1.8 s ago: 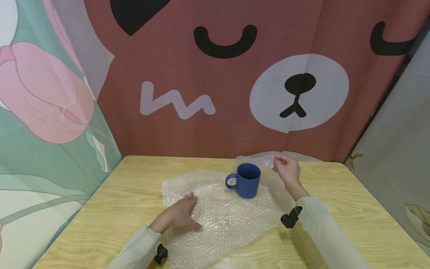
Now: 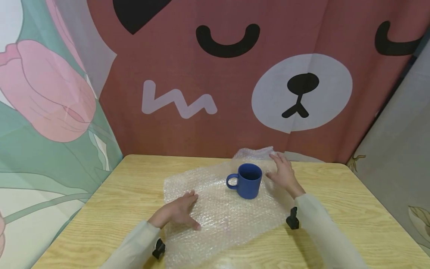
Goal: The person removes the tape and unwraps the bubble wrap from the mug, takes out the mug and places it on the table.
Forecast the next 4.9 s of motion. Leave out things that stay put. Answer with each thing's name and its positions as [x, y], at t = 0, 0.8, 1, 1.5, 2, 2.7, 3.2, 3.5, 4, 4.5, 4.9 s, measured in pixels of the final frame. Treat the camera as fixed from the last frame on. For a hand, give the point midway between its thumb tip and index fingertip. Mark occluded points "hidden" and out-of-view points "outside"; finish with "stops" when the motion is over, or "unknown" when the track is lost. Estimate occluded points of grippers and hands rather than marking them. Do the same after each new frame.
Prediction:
right hand: [271, 164] [266, 170] [264, 173] [264, 177] [264, 180] [266, 177] [267, 178] [269, 181] [267, 192] [266, 196] [266, 198]

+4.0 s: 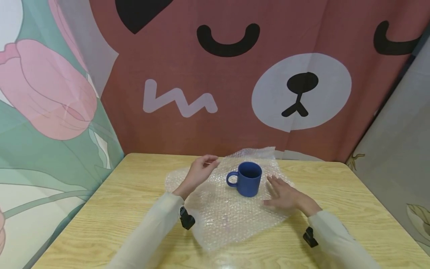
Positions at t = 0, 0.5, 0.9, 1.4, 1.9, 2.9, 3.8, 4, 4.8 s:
left hand: [221, 160] [224, 161] [228, 166] [235, 169] [238, 175] [238, 177] [237, 178] [238, 177] [234, 173]

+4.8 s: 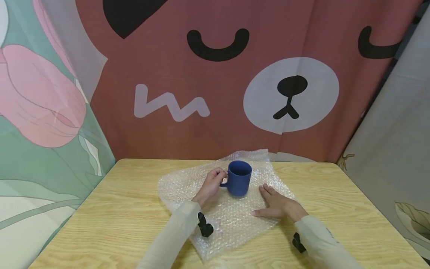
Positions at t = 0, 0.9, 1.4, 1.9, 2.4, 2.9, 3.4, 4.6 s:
blue mug: [239, 179] [233, 172] [226, 171] [217, 171] [208, 171] [200, 171] [183, 170] [150, 172]
left hand: [227, 176] [221, 170] [214, 168] [204, 168] [193, 169] [184, 170] [166, 171] [134, 175]

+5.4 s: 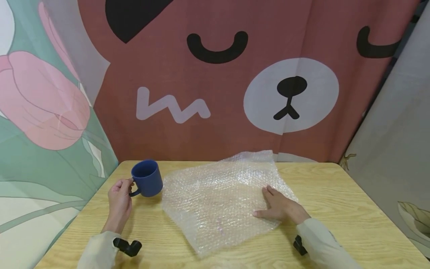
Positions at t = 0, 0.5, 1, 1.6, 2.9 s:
blue mug: [147, 179] [145, 186] [146, 189] [147, 192] [148, 192]
left hand: [132, 182] [131, 189] [132, 192] [133, 195] [135, 196]

